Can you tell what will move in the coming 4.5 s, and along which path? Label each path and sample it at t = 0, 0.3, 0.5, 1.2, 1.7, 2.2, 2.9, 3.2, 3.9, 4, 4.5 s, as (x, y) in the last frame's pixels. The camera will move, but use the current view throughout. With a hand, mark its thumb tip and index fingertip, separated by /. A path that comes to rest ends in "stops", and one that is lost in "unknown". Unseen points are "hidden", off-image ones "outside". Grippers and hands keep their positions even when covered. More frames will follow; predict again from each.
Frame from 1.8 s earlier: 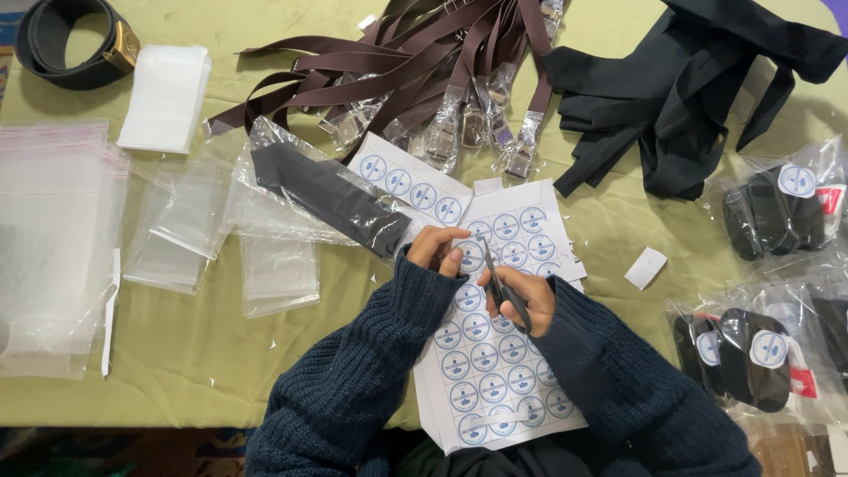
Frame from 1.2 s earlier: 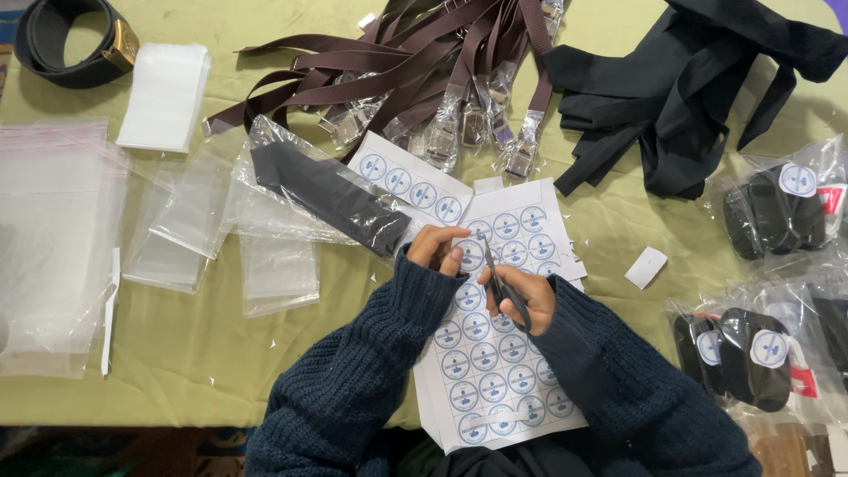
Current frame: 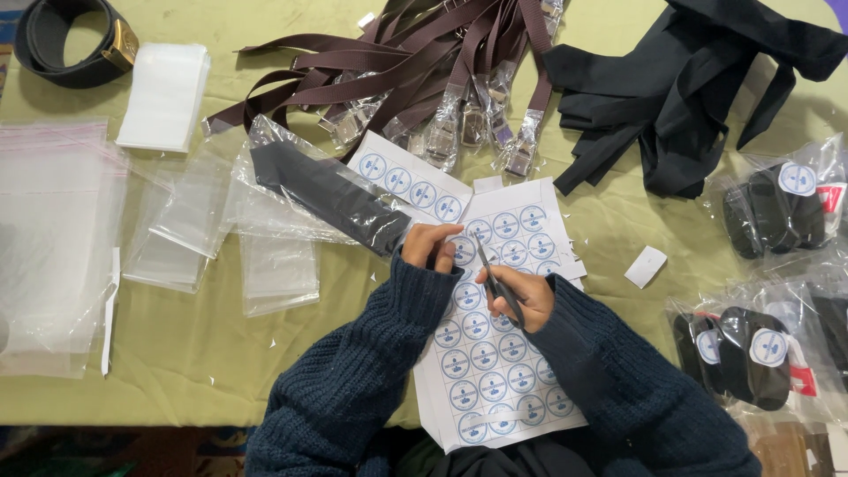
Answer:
left hand: (447, 241)/(459, 225) (445, 240)/(455, 223) (443, 240)/(454, 223) (447, 241)/(450, 221) (456, 247)/(441, 220) (454, 243)/(449, 229) (464, 243)/(468, 250) stops

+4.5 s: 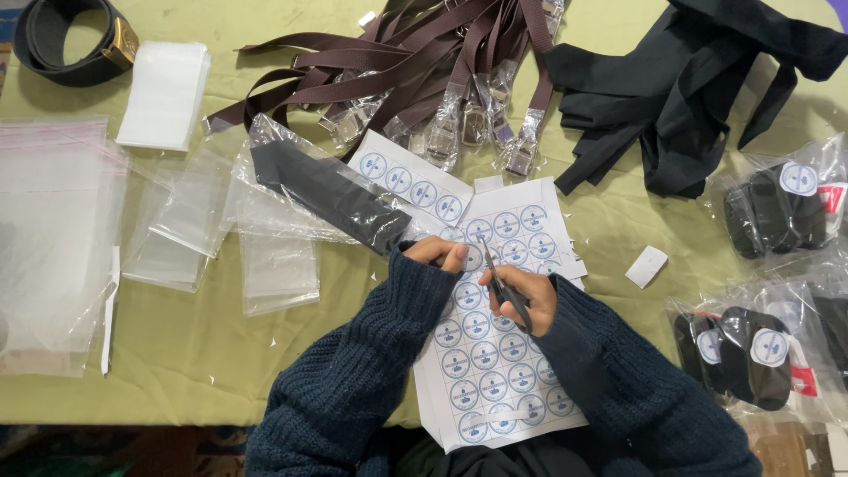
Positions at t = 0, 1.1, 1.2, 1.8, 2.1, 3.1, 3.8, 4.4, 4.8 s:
round blue and white logo sticker: (469, 256) (469, 256) (469, 256) (468, 254) (465, 253) (466, 243) (462, 240) stops
left hand: (464, 246)/(468, 251) (464, 243)/(467, 251) (463, 243)/(467, 252) (461, 241)/(466, 251) (457, 239)/(462, 248) (459, 239)/(460, 248) (452, 237)/(451, 242) (454, 236)/(454, 248) (452, 236)/(454, 255)

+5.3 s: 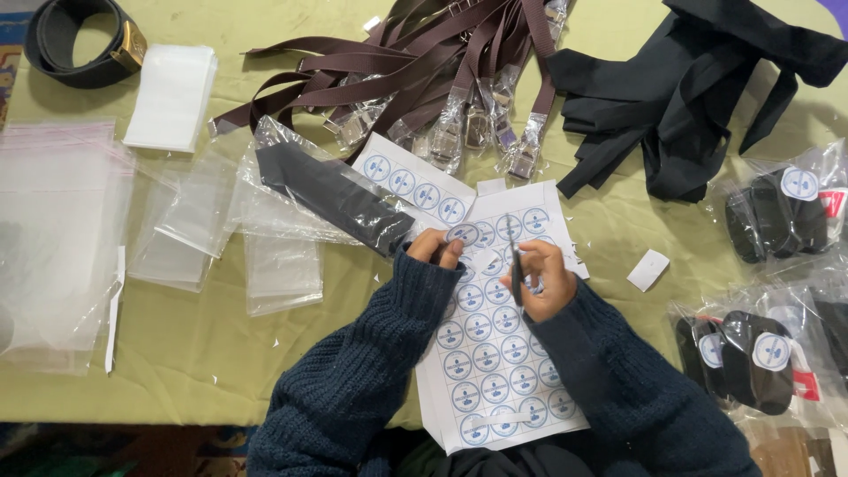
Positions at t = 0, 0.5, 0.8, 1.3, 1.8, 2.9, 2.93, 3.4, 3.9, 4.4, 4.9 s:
black-handled scissors: (515, 262) (550, 237) (545, 247) stops
round blue and white logo sticker: (464, 236) (503, 286) (496, 266) (505, 265) (497, 271) (508, 266) (508, 266) (493, 264) (472, 261) (482, 256) (481, 265)
black tie in clear plastic bag: (334, 197) (334, 197) (334, 197) (334, 197) (335, 196) (361, 212) (364, 214) (372, 221) (400, 264) (418, 258) (423, 261)
left hand: (459, 237)/(460, 246) (492, 290)/(505, 272) (493, 273)/(498, 256) (494, 273)/(495, 242) (438, 286)/(418, 249) (466, 269)/(463, 269) (468, 270)/(465, 269) (479, 276)/(476, 271) (543, 338)/(546, 316) (445, 279)/(440, 229) (446, 284)/(448, 231)
right hand: (501, 274)/(520, 242) (550, 260)/(552, 226) (530, 275)/(538, 277) (516, 278)/(527, 250) (508, 283)/(522, 251) (516, 275)/(526, 257) (517, 274)/(527, 258) (519, 278)/(503, 265) (483, 267)/(510, 286) (502, 288)/(495, 259) (519, 293)/(506, 270)

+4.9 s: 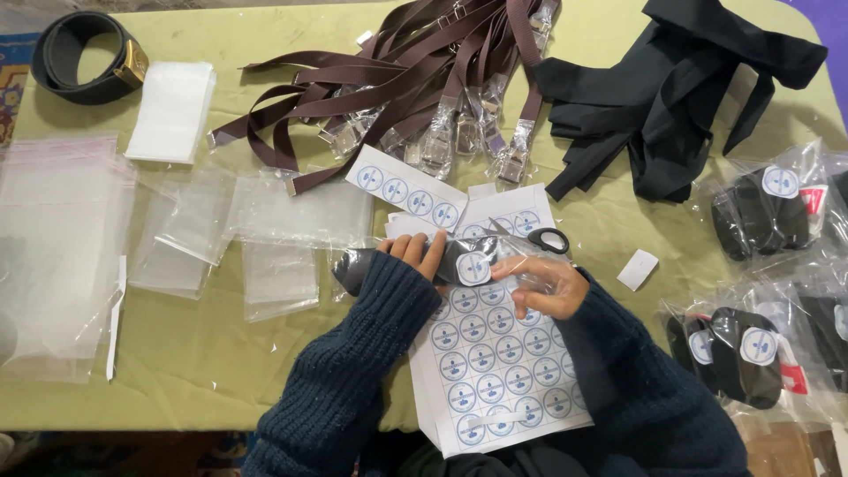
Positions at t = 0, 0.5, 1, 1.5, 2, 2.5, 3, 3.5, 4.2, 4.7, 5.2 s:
round blue and white logo sticker: (473, 268) (474, 266) (490, 296) (507, 244) (517, 281) (512, 289) (502, 283) (509, 279) stops
black tie in clear plastic bag: (416, 264) (425, 270) (450, 316) (495, 284) (520, 329) (515, 342) (505, 336) (510, 329) (505, 325) (518, 326) (510, 321)
left hand: (441, 287)/(442, 235) (461, 297)/(439, 236) (481, 314)/(471, 287) (513, 268)/(506, 242) (532, 301)/(522, 261) (506, 258)/(522, 255) (488, 250)/(474, 213) (491, 252)/(504, 231) (486, 247)/(491, 247) (490, 255)/(490, 267) (499, 256)/(499, 251)
right hand: (511, 294)/(498, 271) (508, 298)/(494, 269) (529, 293)/(509, 292) (585, 245)/(623, 210) (551, 239)/(543, 239) (543, 242)/(552, 233) (553, 238)/(546, 225) (542, 242)/(529, 233) (545, 244)/(528, 237) (548, 246)/(533, 236) (541, 248)/(531, 240)

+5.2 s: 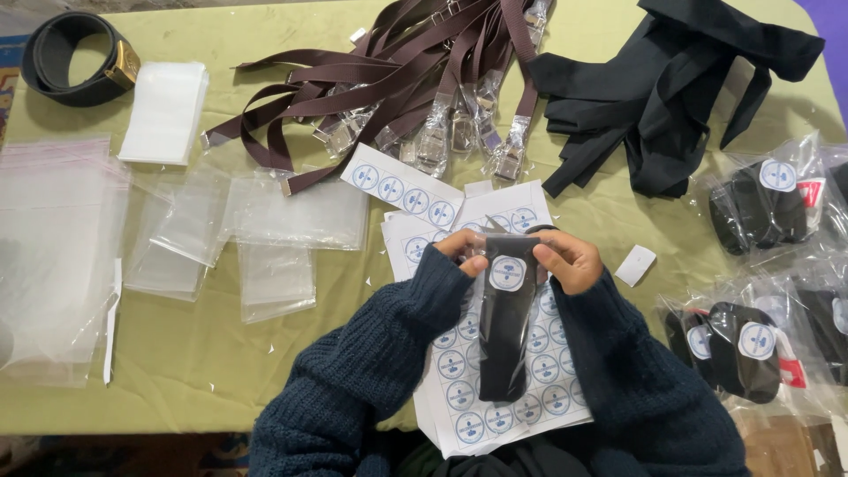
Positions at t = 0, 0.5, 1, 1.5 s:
round blue and white logo sticker: (506, 273) (511, 262) (513, 245) (502, 252)
black tie in clear plastic bag: (506, 318) (508, 308) (509, 285) (506, 293)
left hand: (495, 253)/(495, 247) (504, 265)/(501, 235) (530, 359)/(562, 310) (534, 383)/(550, 308)

